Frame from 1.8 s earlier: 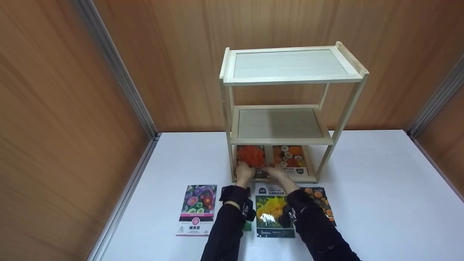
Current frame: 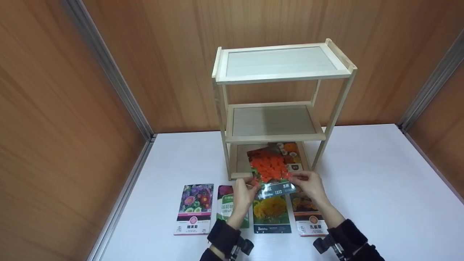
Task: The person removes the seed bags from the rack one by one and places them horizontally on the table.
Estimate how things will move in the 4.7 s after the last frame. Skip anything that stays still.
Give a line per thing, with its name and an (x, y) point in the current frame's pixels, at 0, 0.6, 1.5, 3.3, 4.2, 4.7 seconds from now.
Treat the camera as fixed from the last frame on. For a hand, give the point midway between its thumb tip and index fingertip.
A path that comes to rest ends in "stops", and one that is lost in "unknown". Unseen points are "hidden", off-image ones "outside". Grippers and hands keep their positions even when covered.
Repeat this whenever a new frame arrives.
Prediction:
red salvia seed bag: hidden (298, 195) (336, 209) (353, 206) stops

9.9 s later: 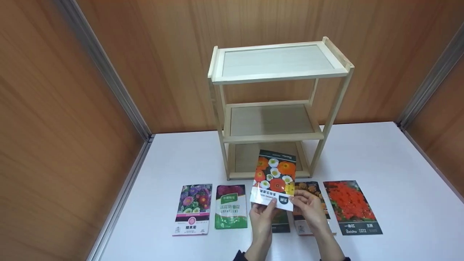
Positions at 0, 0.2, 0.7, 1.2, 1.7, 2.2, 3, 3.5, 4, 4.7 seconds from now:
orange and white poppy seed bag: (274, 179) (273, 179) (276, 185) (275, 204) (274, 197) (267, 186) (272, 192) (277, 209) (281, 210) (319, 209)
left hand: (267, 196) (269, 197) (265, 202) (255, 214) (252, 203) (268, 198) (264, 205) (260, 216) (264, 218) (244, 209)
right hand: (288, 195) (286, 196) (289, 193) (303, 194) (302, 196) (293, 197) (292, 203) (295, 208) (297, 212) (337, 215)

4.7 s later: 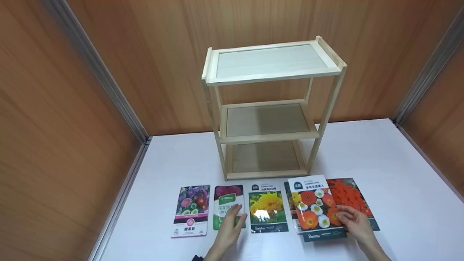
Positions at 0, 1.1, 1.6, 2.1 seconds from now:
orange and white poppy seed bag: (317, 207) (384, 200) (386, 202) (389, 205)
left hand: (242, 210) (224, 206) (221, 208) (221, 211)
right hand: (334, 212) (405, 203) unknown

